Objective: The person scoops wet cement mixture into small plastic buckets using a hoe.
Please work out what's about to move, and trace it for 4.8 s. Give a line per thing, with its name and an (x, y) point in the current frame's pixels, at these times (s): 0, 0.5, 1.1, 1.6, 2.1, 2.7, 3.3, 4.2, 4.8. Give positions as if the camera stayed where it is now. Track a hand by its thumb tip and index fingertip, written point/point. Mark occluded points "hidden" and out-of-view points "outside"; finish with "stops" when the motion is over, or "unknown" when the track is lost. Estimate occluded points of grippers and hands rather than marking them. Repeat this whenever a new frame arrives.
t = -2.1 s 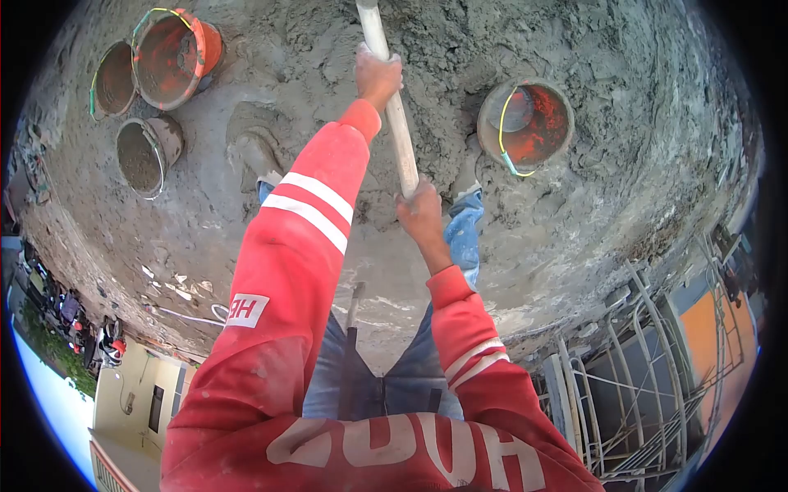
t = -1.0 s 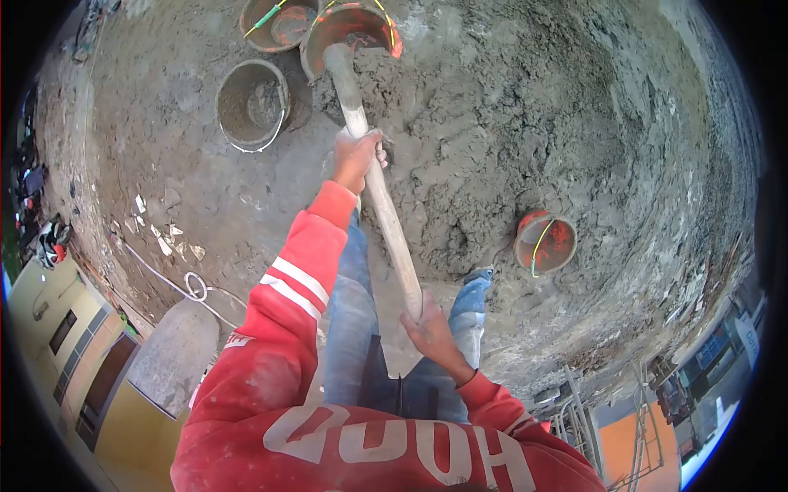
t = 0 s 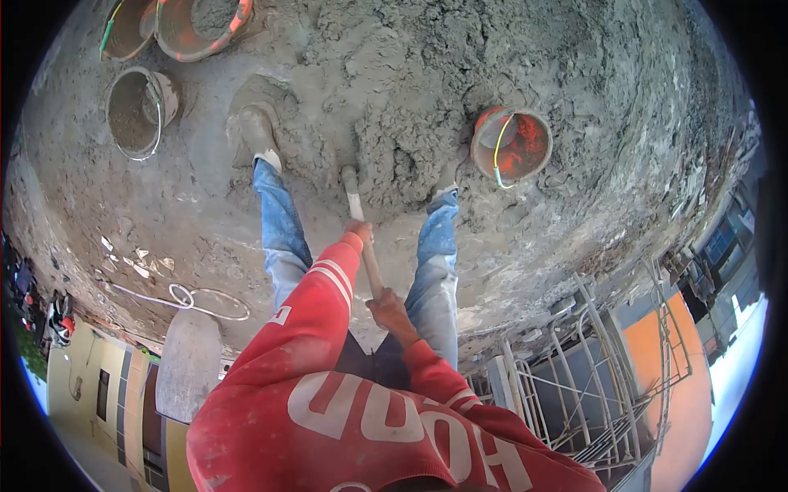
hoe with pale wooden handle: (358, 221) (305, 200) (181, 94) (260, 139) (356, 206) (247, 200) (165, 60) (466, 271) (388, 237)
left hand: (371, 223)/(369, 227) (322, 156)/(322, 158) (165, 74)/(157, 83) (254, 121)/(249, 127) (360, 190)/(358, 191) (273, 139)/(274, 144) (152, 35)/(149, 45) (469, 269)/(465, 267) (377, 234)/(372, 219)
right hand: (368, 300)/(382, 292) (323, 335)/(330, 323) (294, 172)/(301, 151) (348, 206)/(351, 190) (381, 288)/(398, 276) (268, 354)/(285, 345) (259, 182)/(279, 166) (406, 315)/(420, 312) (345, 291)/(337, 290)

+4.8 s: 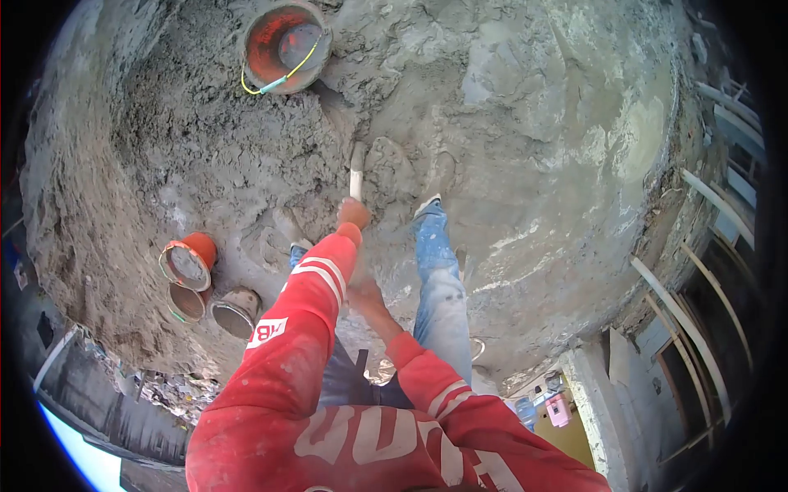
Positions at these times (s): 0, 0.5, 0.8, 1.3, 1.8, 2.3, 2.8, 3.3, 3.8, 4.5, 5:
hoe with pale wooden handle: (356, 203) (300, 226) (234, 187) (266, 62) (357, 98) (346, 220) (257, 207) (269, 67) (384, 173) (312, 230) (252, 100)
left hand: (365, 207)/(350, 205) (321, 195)/(323, 197) (249, 149)/(250, 151) (275, 51)/(273, 55) (370, 91)/(351, 82) (364, 219)/(353, 217) (280, 159)/(281, 160) (282, 40)/(277, 46) (392, 195)/(374, 182) (334, 197)/(334, 200) (253, 83)/(249, 87)
right hand: (346, 288)/(353, 290) (294, 320)/(300, 324) (308, 376)/(325, 354) (325, 170)/(337, 146) (342, 186)/(348, 183) (333, 282)/(333, 290) (322, 396)/(329, 374) (325, 191)/(340, 177) (364, 270)/(374, 266) (318, 354)/(322, 353) (338, 208)/(347, 191)

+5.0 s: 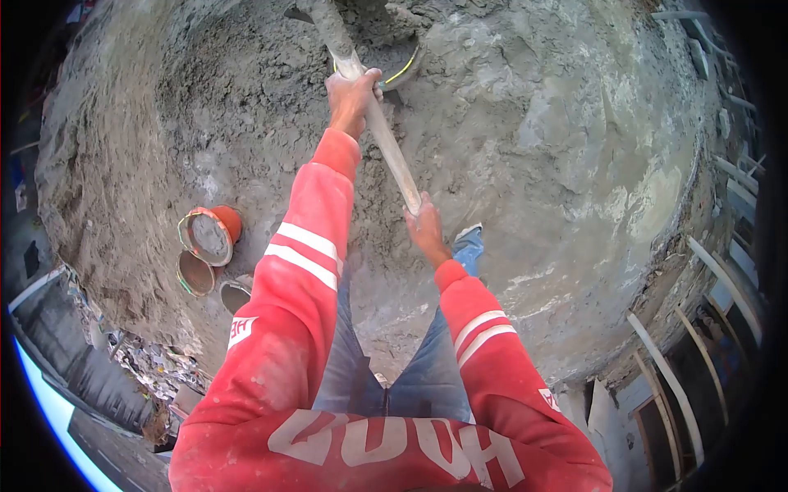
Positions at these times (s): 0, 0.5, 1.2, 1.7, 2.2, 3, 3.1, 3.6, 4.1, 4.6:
hoe with pale wooden handle: (362, 89) (358, 213) (330, 258) (368, 90) (278, 111) (283, 278) (265, 303) (249, 337) (283, 303) (289, 262)
left hand: (379, 73)/(371, 76) (376, 227)/(363, 227) (359, 237)/(361, 240) (346, 70)/(348, 76) (275, 94)/(274, 101) (298, 249)/(302, 250) (268, 274)/(272, 274) (234, 339)/(238, 341) (289, 290)/(298, 293) (290, 249)/(299, 254)
right hand: (408, 213)/(418, 200) (373, 289)/(383, 282) (338, 353)/(347, 353) (531, 128)/(528, 107) (384, 166)/(383, 142) (297, 333)/(304, 330) (277, 355)/(284, 346) (279, 296)/(271, 287) (277, 284)/(272, 279) (308, 252)/(299, 237)

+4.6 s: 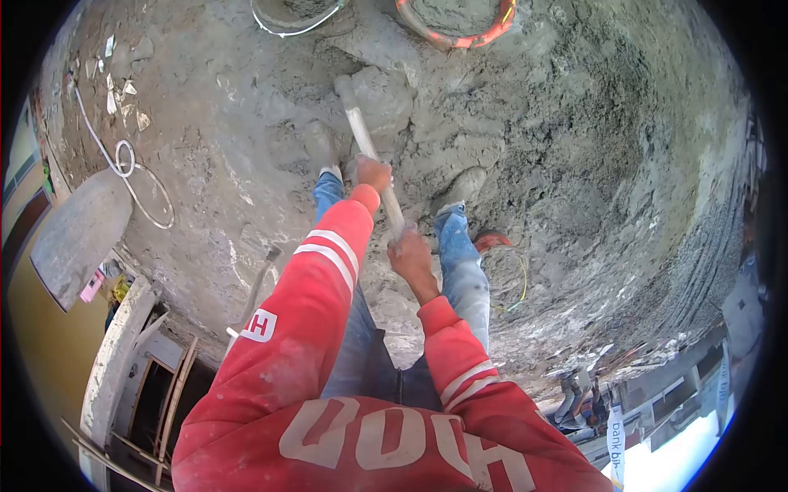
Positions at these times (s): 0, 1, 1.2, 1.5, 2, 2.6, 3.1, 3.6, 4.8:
hoe with pale wooden handle: (368, 150) (289, 59) (271, 27) (178, 89) (341, 199) (303, 150) (404, 205) (319, 179) (317, 180)
left hand: (385, 160)/(370, 159) (293, 27)/(288, 32) (276, 4)/(267, 8) (177, 58)/(173, 64) (355, 193)/(345, 192) (315, 145)/(299, 146) (417, 210)/(406, 203) (346, 130)/(347, 133) (330, 175)/(325, 177)
right hand: (392, 245)/(408, 229) (394, 241)/(407, 216) (365, 156)/(378, 141) (297, 195)/(309, 172) (389, 279)/(400, 262) (348, 228)/(359, 213) (407, 284)/(413, 287) (336, 341)/(345, 337) (366, 256)/(374, 238)

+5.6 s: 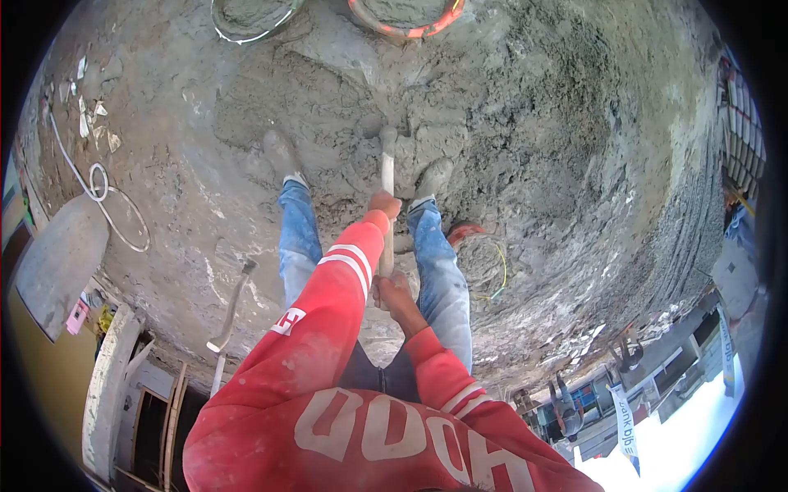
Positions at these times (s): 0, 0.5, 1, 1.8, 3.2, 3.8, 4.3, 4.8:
hoe with pale wooden handle: (388, 199) (297, 172) (217, 37) (356, 240) (308, 10) (186, 175) (243, 214) (256, 213)
left hand: (395, 200)/(388, 200) (322, 118)/(320, 122) (220, 12)/(215, 18) (366, 242)/(358, 243) outside (189, 162)/(191, 167) (239, 210)/(242, 213) (265, 207)/(266, 213)
right hand: (375, 273)/(375, 275) (305, 334)/(307, 329) (301, 165)/(316, 147) (349, 310)/(358, 311) (465, 120)/(472, 101) (251, 217)/(252, 201) (316, 262)/(318, 245) (314, 258)/(320, 245)

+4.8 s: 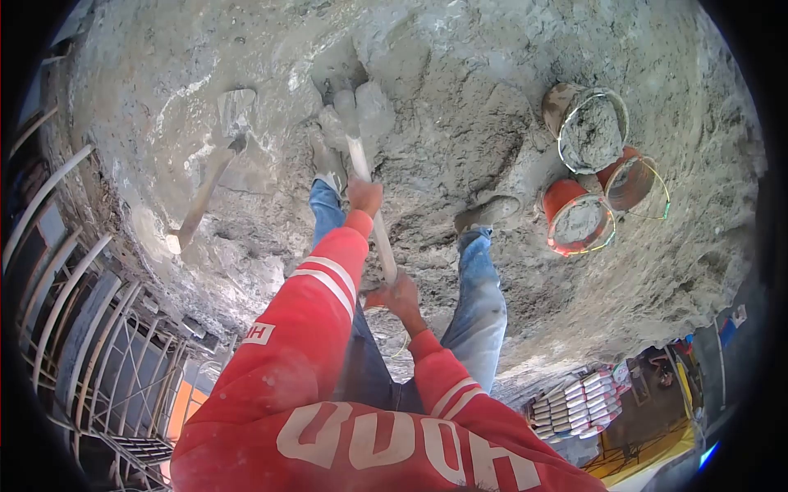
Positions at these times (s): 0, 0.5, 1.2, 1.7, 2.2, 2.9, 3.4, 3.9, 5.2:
hoe with pale wooden handle: (362, 172) (400, 91) (415, 225) (578, 278) (618, 218) (524, 112) (409, 186) (369, 180) (462, 265)
left hand: (375, 180)/(360, 177) (417, 95)/(407, 96) (417, 232)/(406, 222) (565, 235)/(560, 232) (636, 235)/(633, 230) (538, 106)/(527, 97) (413, 203)/(402, 196) (378, 206)/(366, 194) (454, 238)/(452, 239)
right hand: (381, 282)/(392, 276) (425, 216)/(440, 202) (407, 309)/(413, 306) (561, 389)/(554, 383) (548, 279)/(550, 280) (487, 223)/(501, 218) (386, 282)/(401, 277) (350, 290)/(360, 280) (473, 364)/(469, 363)

